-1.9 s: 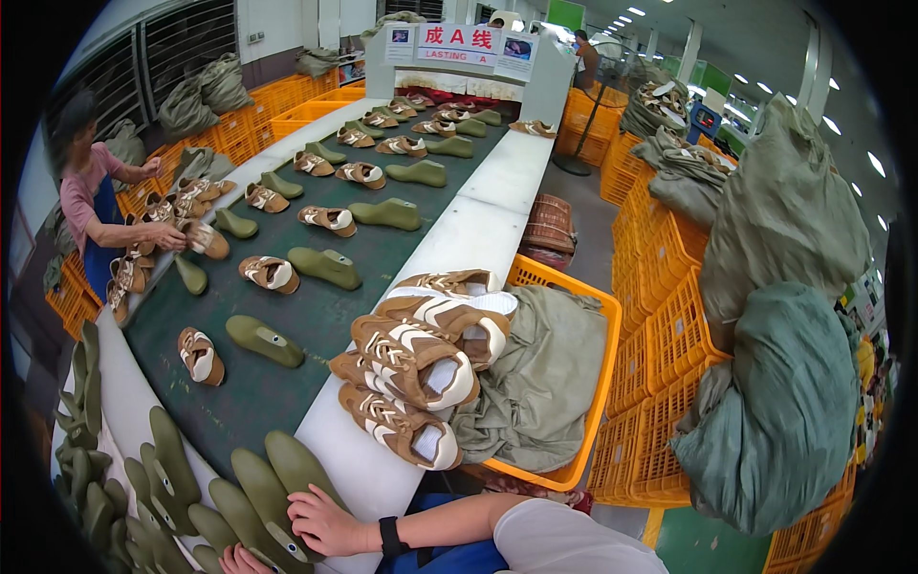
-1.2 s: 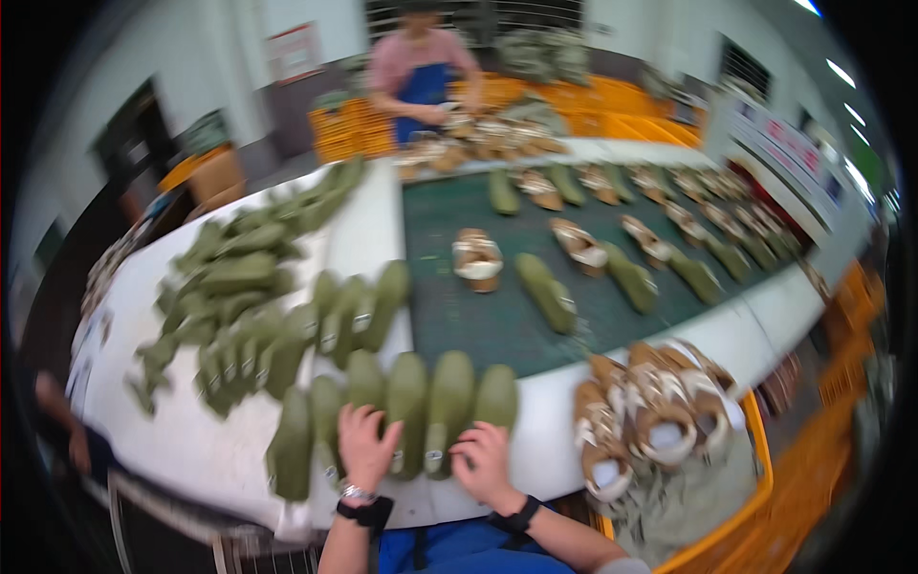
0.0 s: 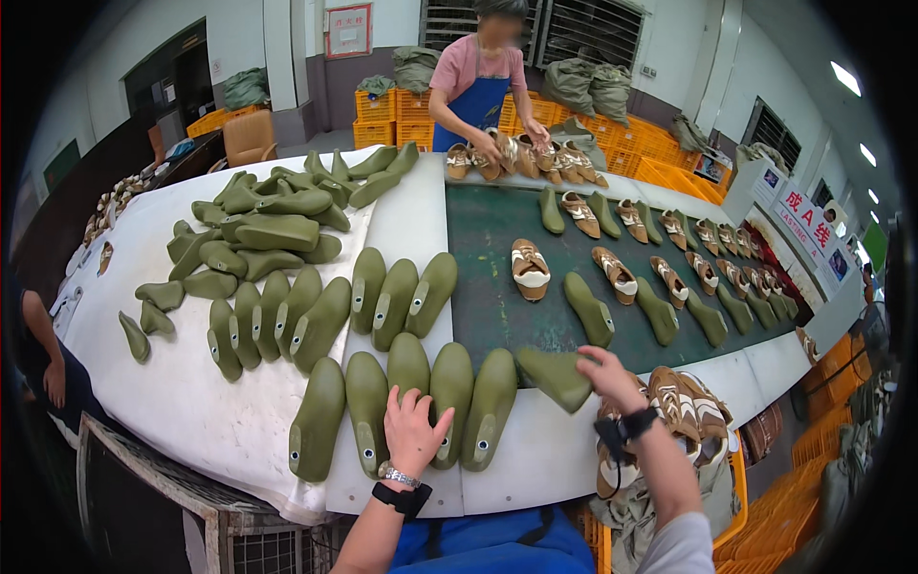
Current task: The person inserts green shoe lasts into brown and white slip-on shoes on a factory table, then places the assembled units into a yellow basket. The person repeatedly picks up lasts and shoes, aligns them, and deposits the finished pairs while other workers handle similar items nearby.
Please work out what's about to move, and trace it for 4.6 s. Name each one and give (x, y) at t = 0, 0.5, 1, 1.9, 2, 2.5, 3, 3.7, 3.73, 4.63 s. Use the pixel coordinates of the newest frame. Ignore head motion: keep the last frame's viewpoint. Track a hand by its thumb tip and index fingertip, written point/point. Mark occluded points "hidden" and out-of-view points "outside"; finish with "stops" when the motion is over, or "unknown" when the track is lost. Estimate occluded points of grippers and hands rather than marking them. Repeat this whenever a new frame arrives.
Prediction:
green shoe last: (554, 377) (494, 313) (505, 311) (522, 303) stops
brown and white shoe: (614, 445) (614, 445) (614, 445) (568, 375) (561, 372) (517, 195) (466, 280) (478, 275) stops
left hand: (446, 413)/(428, 402) (443, 415)/(425, 403) (437, 412)/(418, 400) (436, 411)/(419, 400) (438, 412)/(421, 401) (444, 416)/(426, 403) (442, 425)/(424, 409) (435, 414)/(419, 402) (434, 413)/(419, 403) (446, 434)/(430, 422)
right hand: (578, 364)/(577, 352) (509, 336)/(517, 319) (517, 350)/(511, 329) (640, 403)/(599, 390) (636, 394)/(596, 381) (512, 233)/(524, 222) (473, 300)/(474, 275) (517, 414)/(520, 389) (517, 416)/(519, 390) (495, 422)/(488, 389)

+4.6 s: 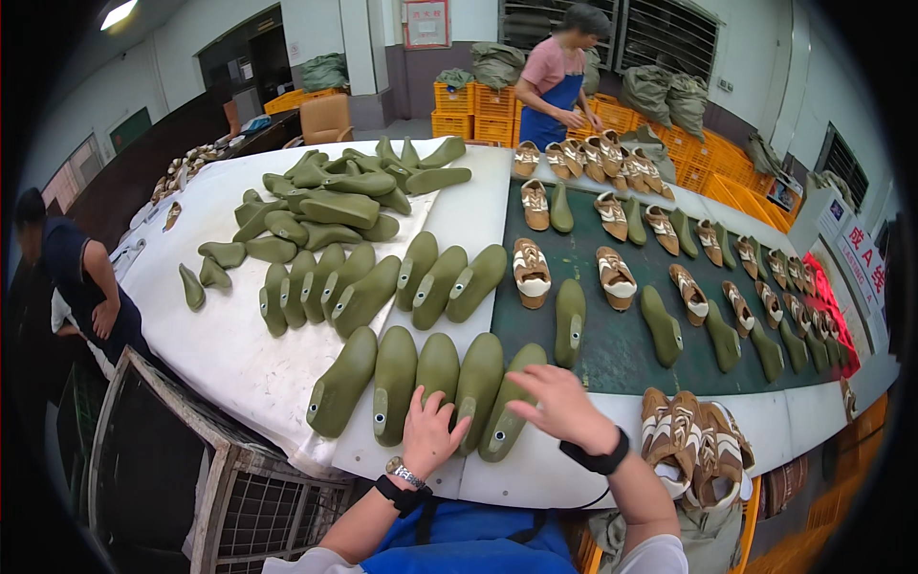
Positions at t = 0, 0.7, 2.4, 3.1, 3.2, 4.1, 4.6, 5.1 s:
green shoe last: (512, 402) (526, 391) (551, 396) (548, 404) (549, 404) (563, 406) stops
green shoe last: (341, 382) (341, 382) (392, 368) (399, 379) stops
left hand: (464, 421)/(451, 406) (430, 405)/(419, 372) (397, 400)/(376, 373) (388, 391)/(376, 372) (386, 392)/(377, 372) (416, 400)/(390, 374) (403, 402)/(382, 374) (404, 402)/(381, 374)
right hand: (510, 416)/(511, 382) (476, 411)/(484, 384) (491, 412)/(502, 390) (478, 411)/(494, 390) (479, 410)/(495, 391) (514, 415)/(525, 391) (501, 418)/(514, 395) (502, 418)/(514, 395)

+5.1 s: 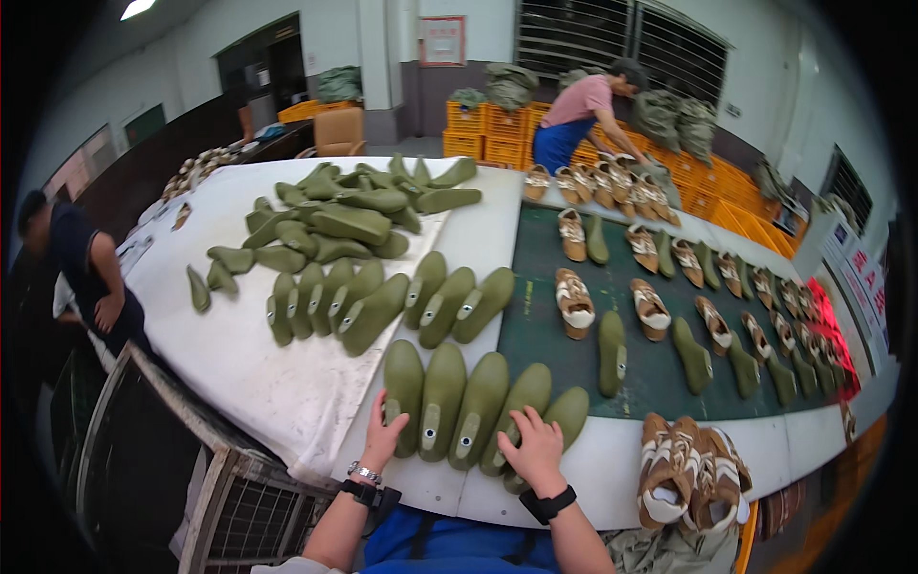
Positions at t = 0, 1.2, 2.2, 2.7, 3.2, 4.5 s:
green shoe last: (558, 426) (561, 423) (564, 418) (554, 437) (571, 384) (561, 338)
left hand: (406, 416)/(384, 388) (417, 412)/(395, 387) (421, 409)/(397, 385) (376, 450)/(366, 434) (373, 453)/(365, 433) (362, 447)/(356, 427)
right hand: (502, 436)/(514, 414) (514, 432)/(524, 411) (513, 427)/(524, 404) (529, 479)/(556, 441) (577, 376)/(576, 365) (666, 509)/(670, 502)

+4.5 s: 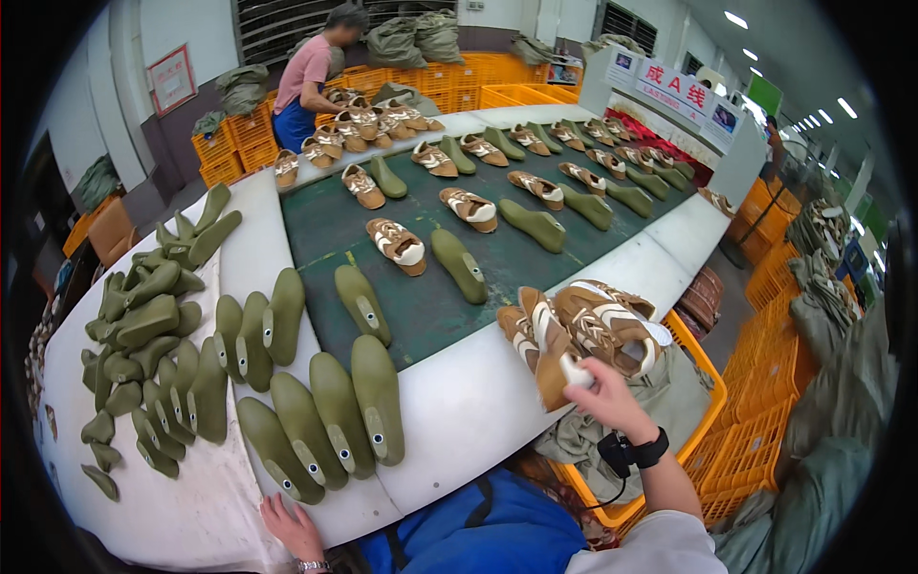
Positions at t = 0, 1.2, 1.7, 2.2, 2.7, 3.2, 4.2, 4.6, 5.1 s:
brown and white shoe: (552, 349) (305, 271) (336, 264) stops
brown and white shoe: (614, 298) (614, 298) (614, 298) (611, 301) (596, 310) (578, 335) stops
right hand: (568, 389)/(568, 379) (337, 297)/(327, 278) (546, 354)/(537, 331) (609, 333)/(609, 316) (613, 324)/(621, 304) (605, 346)/(617, 329) (348, 453)/(328, 415) stops

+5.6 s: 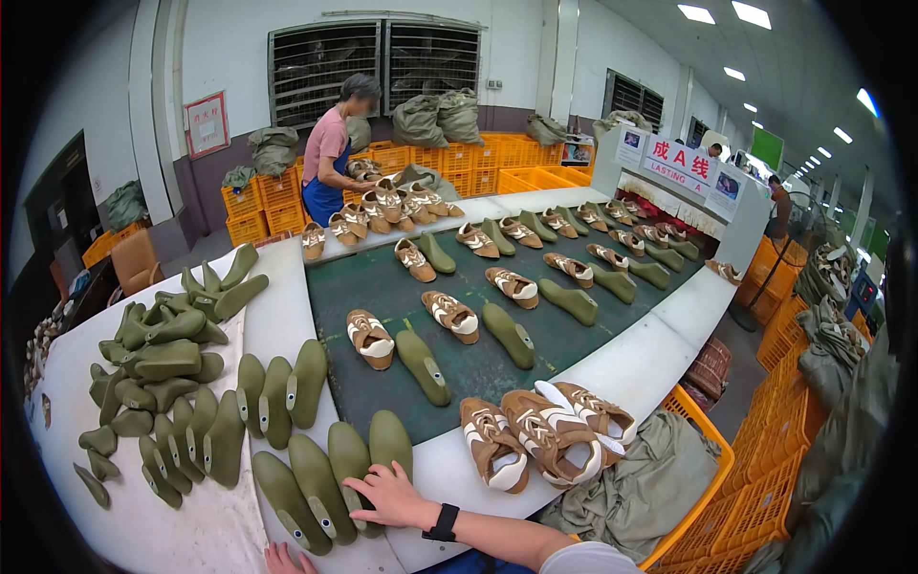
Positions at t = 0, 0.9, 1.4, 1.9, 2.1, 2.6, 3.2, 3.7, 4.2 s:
right hand: (355, 514)/(347, 479) (348, 515)/(339, 479) (355, 513)/(347, 480) (360, 514)/(352, 480) (361, 514)/(352, 481) (362, 514)/(354, 480) (362, 513)/(354, 480) (370, 511)/(360, 477) (377, 494)/(366, 471)

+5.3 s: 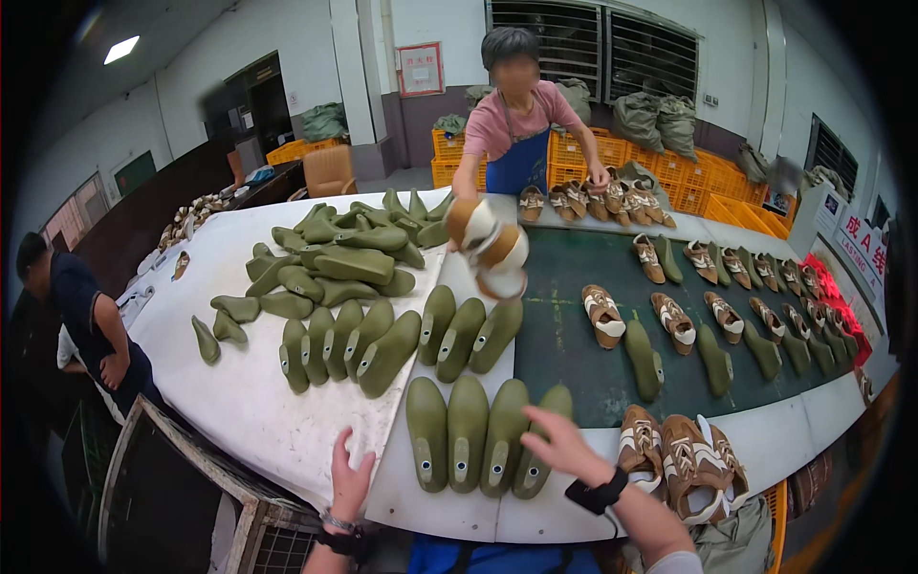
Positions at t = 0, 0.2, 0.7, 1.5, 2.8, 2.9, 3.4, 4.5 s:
brown and white shoe: (640, 448) (640, 448) (640, 448) (640, 448) (606, 444) (597, 450) (578, 471) (574, 474)
brown and white shoe: (475, 230) (475, 230) (407, 361) (391, 405) (633, 470) (625, 480) stops
brown and white shoe: (501, 264) (501, 264) (462, 342) (575, 417) (692, 444) (709, 430) (653, 449) (654, 459)
left hand: (371, 456)/(347, 430) (368, 332)/(356, 313) (419, 364)/(390, 330) (385, 386)/(383, 382) (588, 519)/(595, 465) (577, 516)/(590, 474) (566, 527)/(572, 515) (487, 497)/(487, 480)
right hand: (522, 438)/(525, 409) (537, 317)/(538, 309) (463, 354)/(469, 347) (609, 408)/(597, 391) (680, 484)/(693, 460) (685, 481)/(700, 455) (643, 500)/(648, 476) outside

